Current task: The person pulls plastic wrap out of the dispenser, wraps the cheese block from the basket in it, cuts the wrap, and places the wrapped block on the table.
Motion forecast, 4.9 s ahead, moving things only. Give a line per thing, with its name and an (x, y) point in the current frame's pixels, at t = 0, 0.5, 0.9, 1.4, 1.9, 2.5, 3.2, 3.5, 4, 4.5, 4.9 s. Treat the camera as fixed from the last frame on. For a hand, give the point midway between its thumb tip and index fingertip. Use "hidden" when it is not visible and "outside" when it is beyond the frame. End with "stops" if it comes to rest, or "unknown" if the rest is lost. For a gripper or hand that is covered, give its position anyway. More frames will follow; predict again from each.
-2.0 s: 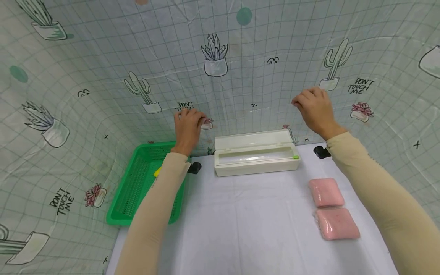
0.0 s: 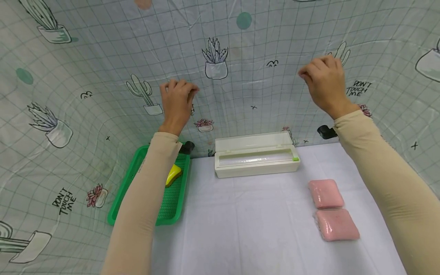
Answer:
clear plastic wrap sheet: (252, 115) (254, 127) (258, 164) (264, 203) (264, 212) stops
left hand: (200, 89) (201, 112) (211, 177) (223, 243) (228, 266) (227, 264) (220, 240) (206, 209) (180, 174) (174, 169) (177, 168)
right hand: (301, 73) (309, 97) (311, 162) (312, 237) (309, 256) (313, 256) (314, 260) stops

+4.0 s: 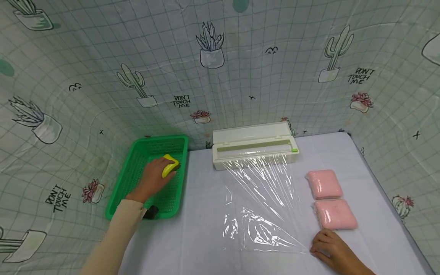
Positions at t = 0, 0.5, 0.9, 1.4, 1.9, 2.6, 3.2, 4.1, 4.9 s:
yellow cheese block: (168, 166) (166, 166) (167, 166) (167, 166) (168, 166) (165, 169) (163, 163) (183, 163) (243, 198)
left hand: (177, 168) (171, 163) (174, 162) (171, 165) (170, 167) (168, 167) (166, 164) (187, 168) (244, 202)

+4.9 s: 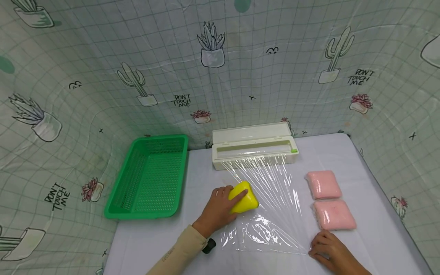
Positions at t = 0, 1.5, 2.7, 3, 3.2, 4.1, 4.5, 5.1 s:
yellow cheese block: (243, 198) (262, 209) stops
left hand: (243, 202) (263, 213) (230, 240) (230, 236) (229, 231) (230, 206) (228, 201) (257, 218)
right hand: (311, 254) (311, 255) (309, 251) (309, 239) (310, 231) (300, 204) (303, 200) (270, 216)

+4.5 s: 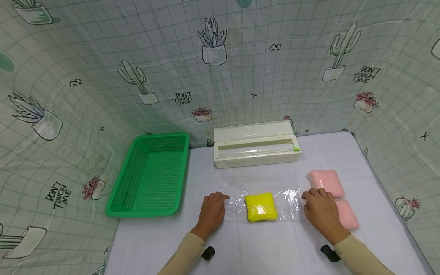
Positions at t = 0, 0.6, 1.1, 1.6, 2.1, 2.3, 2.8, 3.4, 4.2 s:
clear plastic wrap sheet: (263, 196) (262, 195) (261, 194) (260, 192) (260, 189) (259, 186) (259, 183) (258, 180) (256, 175)
yellow cheese block: (261, 207) (260, 207) (260, 206) (260, 204) (260, 201) (260, 198) (259, 191) (257, 185) (255, 177)
left hand: (229, 200) (258, 217) (258, 215) (255, 209) (255, 202) (255, 197) (254, 189) (252, 183) (251, 180)
right hand: (305, 200) (272, 216) (270, 211) (270, 208) (270, 200) (269, 194) (267, 185) (264, 176) (260, 180)

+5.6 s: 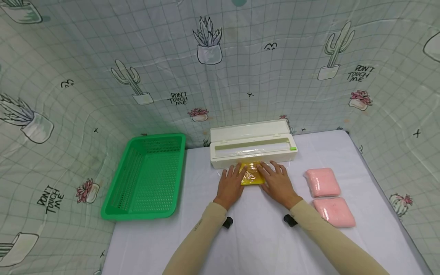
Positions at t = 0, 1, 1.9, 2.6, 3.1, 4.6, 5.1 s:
left hand: (246, 175) (262, 166) (276, 157) (287, 151) (292, 149) (286, 150) (283, 150)
right hand: (261, 174) (292, 149) stops

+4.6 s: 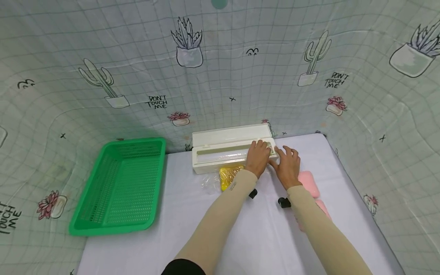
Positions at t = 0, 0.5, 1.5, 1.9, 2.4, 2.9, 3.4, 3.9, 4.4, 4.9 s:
small green cutter slider: (271, 150) (268, 153) (248, 156) (242, 158) (239, 158) (237, 157) (235, 158) (214, 160) (207, 162) (201, 162)
left hand: (268, 153) (266, 154) (243, 156) (241, 156) (238, 157) (236, 157) (233, 157) (214, 160) (208, 160) (201, 161)

